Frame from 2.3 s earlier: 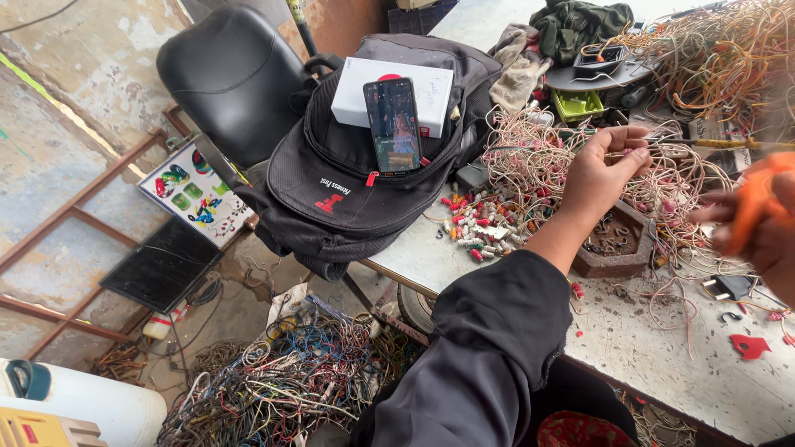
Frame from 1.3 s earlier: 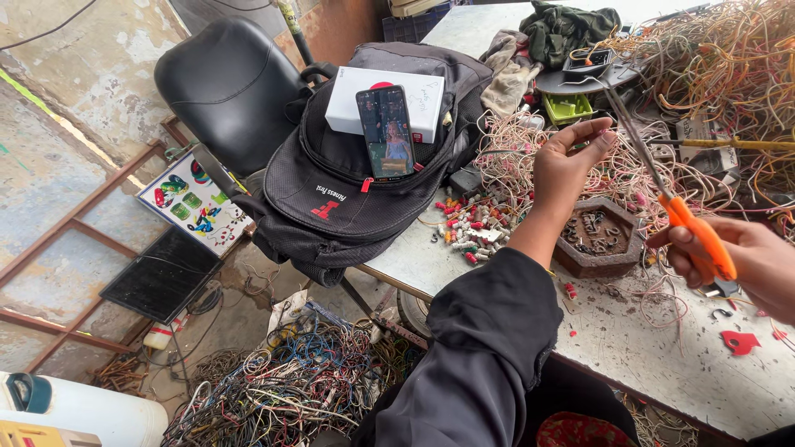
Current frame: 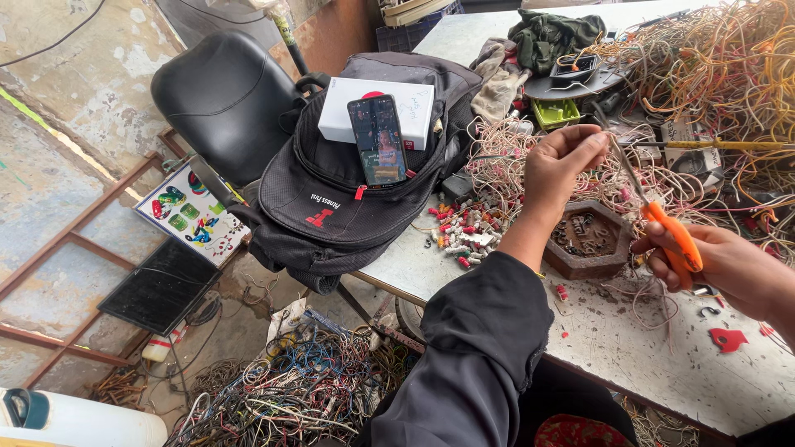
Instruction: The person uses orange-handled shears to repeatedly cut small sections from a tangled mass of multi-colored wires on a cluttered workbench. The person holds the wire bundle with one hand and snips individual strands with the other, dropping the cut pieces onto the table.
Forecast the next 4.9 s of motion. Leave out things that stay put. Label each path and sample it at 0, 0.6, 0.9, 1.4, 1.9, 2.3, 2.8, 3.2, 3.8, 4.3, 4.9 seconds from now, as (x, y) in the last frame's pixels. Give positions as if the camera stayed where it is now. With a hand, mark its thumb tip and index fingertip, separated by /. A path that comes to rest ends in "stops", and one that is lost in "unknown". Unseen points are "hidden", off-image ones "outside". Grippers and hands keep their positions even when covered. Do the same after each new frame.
orange-handled shears: (648, 206) (633, 214) (631, 211) (638, 209) (655, 190) (654, 189) (648, 192) (694, 170) (697, 171) (740, 151) (756, 147)
thin wire with pink connector: (606, 137) (571, 125) (564, 125) (586, 123) (634, 140) (632, 138) (607, 132) hidden hidden hidden hidden
thin wire with pink connector: hidden hidden hidden hidden hidden hidden hidden hidden (647, 196) (641, 158) (637, 157)
left hand: (597, 138)/(599, 131) (564, 130)/(565, 122) (558, 130)/(558, 123) (580, 132)/(580, 124) (619, 148)/(624, 139) (621, 147)/(624, 141) (597, 134)/(603, 129) (567, 131)/(539, 104) (643, 205)/(642, 193) (632, 161)/(638, 154) (632, 165)/(639, 155)
right hand: (655, 224)/(642, 253) (649, 225)/(632, 257) (652, 226)/(634, 260) (659, 221)/(633, 250) (685, 209)/(640, 240) (665, 217)/(643, 243) (670, 213)/(638, 244) (700, 187)/(666, 220) (676, 203)/(653, 207) (695, 195)/(686, 187) (689, 196)/(707, 161)

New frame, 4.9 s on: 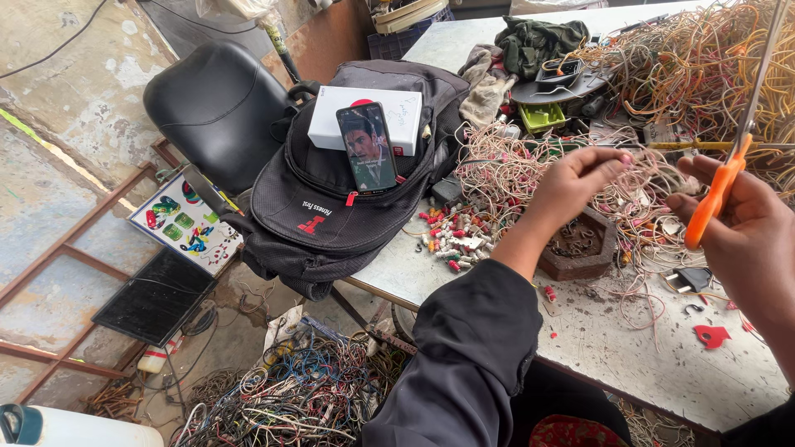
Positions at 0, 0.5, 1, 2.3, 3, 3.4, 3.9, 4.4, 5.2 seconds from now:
orange-handled shears: (739, 149) (707, 151) (730, 153) (727, 149) (616, 217) (630, 204) (639, 195) (635, 194) (716, 165)
thin wire with pink connector: (626, 159) (667, 181) (681, 194) (596, 141) (533, 125) (587, 131) (618, 144) (613, 143) hidden
left hand: (621, 167)/(628, 157) (661, 191)/(661, 181) (667, 202)/(667, 192) (593, 146)/(594, 135) (528, 128)/(525, 122) (577, 137)/(577, 137) (604, 149)/(607, 145) (602, 150)/(604, 147) (537, 137)/(518, 121)
right hand: (676, 198)/(693, 163) (669, 205)/(670, 191) (684, 199)/(684, 200) (684, 207)/(688, 185) (641, 231)/(619, 262) (646, 223)/(617, 247) (659, 214)/(623, 241) (650, 212)/(622, 242) (684, 198)/(673, 209)

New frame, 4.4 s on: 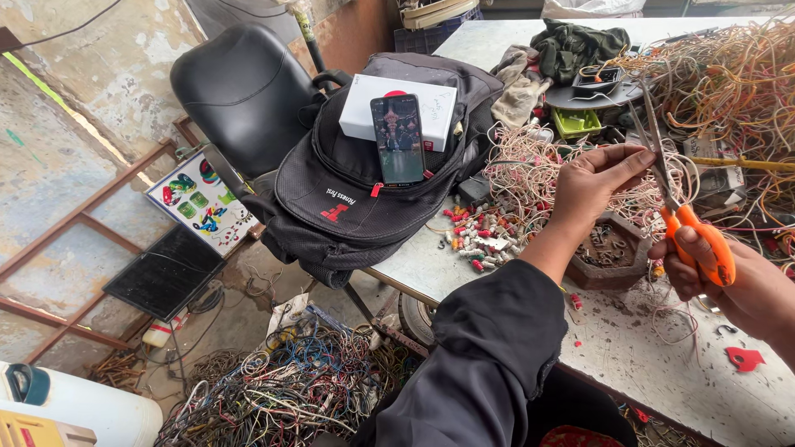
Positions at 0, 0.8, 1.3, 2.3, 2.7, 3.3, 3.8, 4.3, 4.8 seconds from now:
orange-handled shears: (672, 206) (757, 183) (717, 182) (702, 182) (695, 184) (694, 183) (694, 183) (694, 185) (780, 156)
left hand: (642, 159)/(643, 155) (572, 142)/(552, 124) (700, 192)/(705, 166) (721, 216)/(728, 172) (717, 215)/(727, 174) (717, 215)/(727, 174) (717, 214)/(727, 174) (716, 215)/(723, 177) (652, 151)/(650, 129)
right hand: (687, 225)/(653, 254) (721, 214)/(706, 225) (693, 240)/(691, 233) (687, 250)/(686, 235) (684, 257)/(687, 240) (683, 254)/(685, 238) (681, 255)/(684, 237) (682, 257)/(685, 238) (742, 205)/(724, 211)

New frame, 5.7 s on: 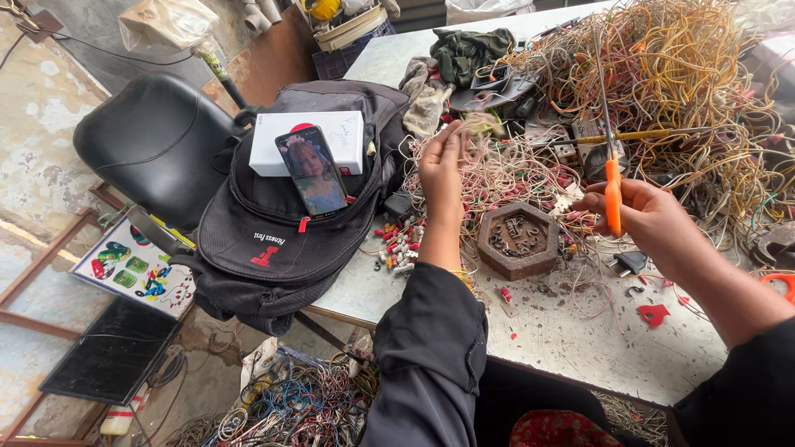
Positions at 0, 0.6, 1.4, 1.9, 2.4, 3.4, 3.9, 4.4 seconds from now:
orange-handled shears: (611, 158) (636, 148) (682, 163) (635, 139) (600, 166) (610, 152) (574, 169) (581, 164)
thin wire with pink connector: hidden (574, 168) (560, 168) (583, 175) (568, 162) (534, 145) (516, 137) (535, 143)
left hand: (453, 134)/(457, 118) (558, 156)/(582, 147) (552, 177)/(557, 163) (580, 184)/(575, 176) (563, 169)/(566, 162) (526, 151)/(532, 145) (505, 145)/(508, 134) (528, 155)/(534, 143)
right hand: (595, 200)/(585, 190) (603, 190)/(603, 180) (636, 173)/(652, 157) (594, 204)/(599, 169) (576, 223)/(581, 192) (589, 211)/(609, 202) (594, 229)/(617, 186) (592, 230)/(620, 183)

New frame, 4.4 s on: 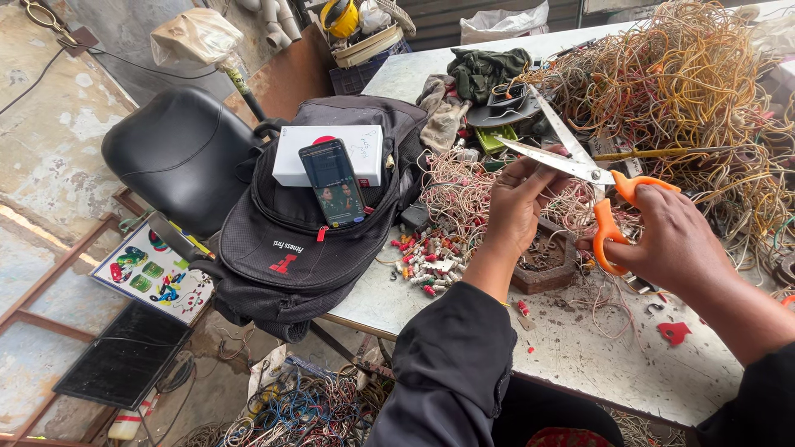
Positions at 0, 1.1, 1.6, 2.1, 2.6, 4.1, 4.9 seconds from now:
orange-handled shears: (600, 176) (604, 186) (620, 184) (646, 159) (654, 150) (590, 204) (577, 211)
thin wire with pink connector: (556, 154) (553, 159) (562, 166) (559, 169) (563, 169) (544, 166) hidden
left hand: (549, 165)/(555, 154) (543, 159)/(549, 154) (550, 166)/(554, 157) (545, 166)/(556, 158) (555, 175)/(561, 160) (539, 167)/(540, 161) (501, 152)/(469, 130)
right hand: (611, 241)/(639, 196) (618, 234)/(632, 229) (607, 230)/(628, 237) (631, 216)/(637, 192) (611, 219)/(649, 190) (586, 257)/(575, 231) (577, 261)/(570, 242)

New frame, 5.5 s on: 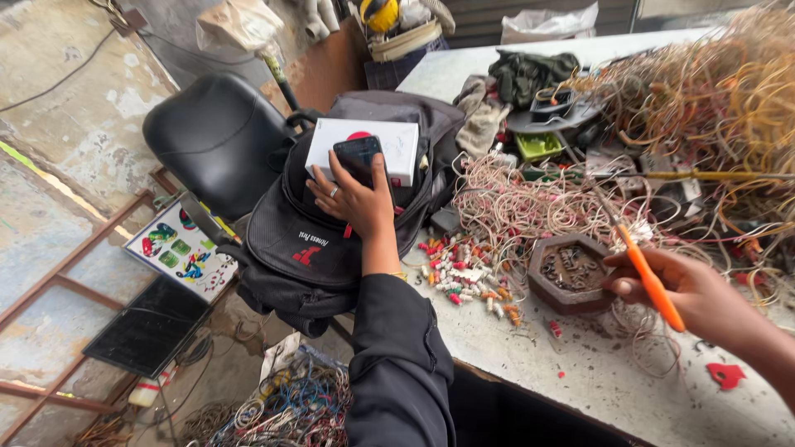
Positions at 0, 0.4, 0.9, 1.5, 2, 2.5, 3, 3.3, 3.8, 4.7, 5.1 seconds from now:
orange-handled shears: (617, 225) (623, 229) (621, 229) (642, 215) (660, 211) (659, 211) (714, 176) (736, 178) (664, 209) (699, 207) (728, 198)
thin wire with pink connector: hidden hidden hidden hidden hidden hidden hidden hidden (596, 228) (650, 231) (673, 232)
left hand: (380, 160)/(329, 153) (384, 159)/(337, 151) (384, 159)/(332, 152) (481, 182)/(461, 158) (387, 172)/(338, 158) (389, 174)/(335, 157) (561, 188)/(567, 177) (557, 190)/(568, 183) (592, 231)/(597, 220) (663, 247)/(653, 228) (665, 249)/(671, 230)
right hand: (613, 286)/(611, 264) (618, 283)/(618, 263) (615, 285)/(615, 263) (633, 263)/(634, 244) (642, 259)/(654, 246) (634, 265)/(648, 249) (670, 235)/(691, 212) (724, 220)/(681, 218) (648, 253)/(633, 250) (658, 264)/(654, 239) (679, 250)/(675, 226)

